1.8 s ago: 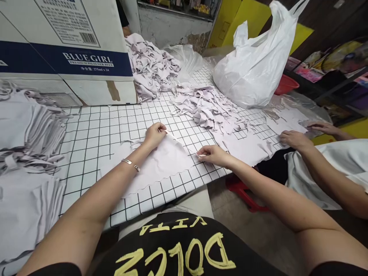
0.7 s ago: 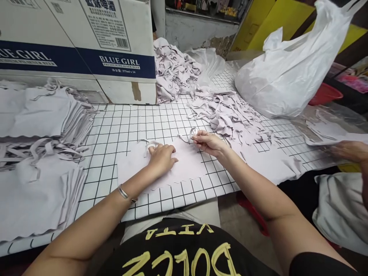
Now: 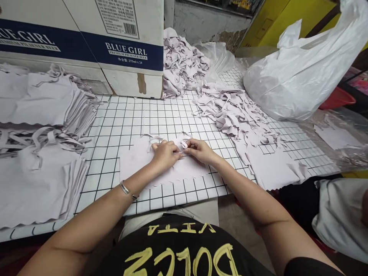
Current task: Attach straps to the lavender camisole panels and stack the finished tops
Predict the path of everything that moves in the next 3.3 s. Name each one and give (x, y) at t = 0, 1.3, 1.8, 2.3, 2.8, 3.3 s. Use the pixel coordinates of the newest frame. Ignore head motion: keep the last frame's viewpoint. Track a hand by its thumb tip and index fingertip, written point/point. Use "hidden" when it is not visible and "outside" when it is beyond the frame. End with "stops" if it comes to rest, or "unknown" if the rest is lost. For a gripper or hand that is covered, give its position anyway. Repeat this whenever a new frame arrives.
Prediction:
lavender camisole top: (164, 163) (164, 165) (164, 166) (165, 164) (144, 158) outside
left hand: (183, 155)/(180, 157) (182, 156)/(179, 158) (183, 155)/(179, 157) (137, 164)/(125, 163) (55, 154)/(48, 148) unknown
right hand: (185, 151)/(188, 150) (182, 153)/(185, 152) (181, 153)/(184, 151) (199, 156)/(207, 155) (192, 133)/(194, 127) outside

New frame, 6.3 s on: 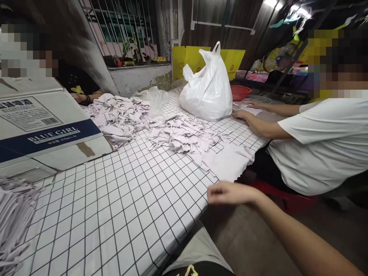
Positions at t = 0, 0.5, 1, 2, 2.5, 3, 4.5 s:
lavender camisole top: (229, 161) (229, 161) (226, 162) (246, 174) (196, 164) (126, 189) (129, 234)
right hand: (210, 202)/(212, 205) (252, 159)/(256, 159) (251, 156)/(259, 148) (268, 163)/(266, 159) (240, 127)/(240, 128) (155, 173)/(155, 167) (113, 202)/(110, 206)

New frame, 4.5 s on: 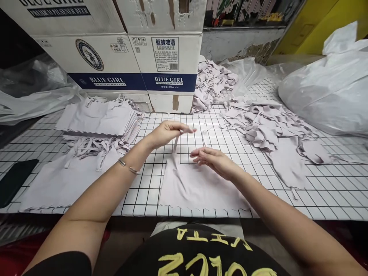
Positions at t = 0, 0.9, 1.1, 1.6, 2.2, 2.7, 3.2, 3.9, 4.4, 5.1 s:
lavender camisole top: (198, 186) (195, 185) (197, 185) (196, 187) (194, 188) (181, 184) (188, 190) (191, 186) (201, 187) (194, 185)
left hand: (185, 131)/(192, 129) (164, 175)/(161, 176) (181, 173)/(178, 170) (189, 175)/(188, 176) (188, 175)/(185, 178) (162, 183)/(161, 171) (209, 151)/(201, 154) (212, 124)/(214, 121) (227, 139)/(241, 137) (211, 180)/(208, 179)
right hand: (199, 156)/(192, 156) (190, 145)/(191, 143) (187, 151)/(191, 151) (191, 162)/(196, 163) (189, 171)/(191, 172) (198, 180)/(196, 168) (203, 177)/(201, 173) (202, 197)/(196, 182) (234, 149)/(228, 148) (222, 164)/(224, 165)

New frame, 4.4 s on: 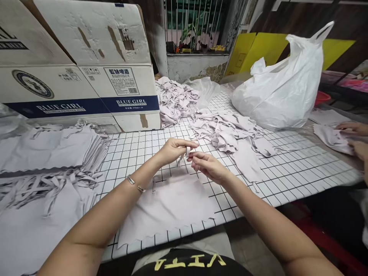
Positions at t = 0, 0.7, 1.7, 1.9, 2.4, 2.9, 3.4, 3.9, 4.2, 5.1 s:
lavender camisole top: (167, 205) (164, 204) (164, 207) (162, 207) (161, 207) (160, 208) (160, 208) (162, 205) (157, 207) outside
left hand: (187, 151)/(197, 148) (184, 193)/(181, 193) (187, 191)/(183, 195) (186, 192)/(182, 195) (186, 191)/(182, 195) (187, 191)/(182, 194) (186, 190)/(183, 193) (142, 201)/(132, 199) (122, 222)/(117, 220) outside
right hand: (193, 160)/(190, 160) (188, 175)/(191, 175) (187, 186)/(190, 188) (186, 186)/(189, 189) (186, 186)/(190, 189) (186, 187)/(191, 188) (188, 185)/(191, 187) (198, 189)/(207, 186) (198, 203)/(206, 204) (39, 138)/(48, 142)

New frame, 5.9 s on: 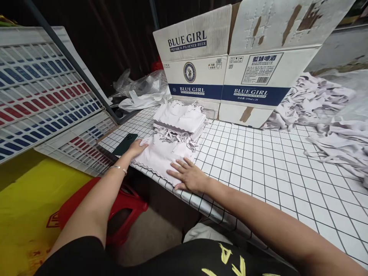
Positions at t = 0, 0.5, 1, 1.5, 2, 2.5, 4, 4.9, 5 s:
lavender camisole top: (163, 156) (177, 153) stops
lavender camisole top: hidden hidden outside outside (268, 192) (268, 189) outside (287, 144) (275, 146)
right hand: (175, 188)/(169, 170) (208, 175)/(204, 159) outside outside (310, 202)/(317, 197) (291, 176)/(300, 174) outside outside outside

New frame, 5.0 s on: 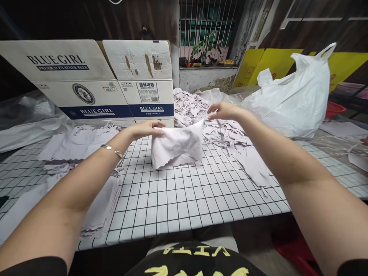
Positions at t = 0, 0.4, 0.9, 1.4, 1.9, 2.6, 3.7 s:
lavender camisole top: (177, 146) (174, 162) (173, 163) (152, 130) (165, 155) (183, 189) (178, 194)
left hand: (166, 136)/(166, 130) (157, 164)/(151, 160) (156, 165)/(151, 162) (141, 105)/(145, 105) unknown
right hand: (207, 120)/(210, 116) (197, 170)/(201, 163) (190, 157)/(193, 154) (169, 128)/(167, 126) unknown

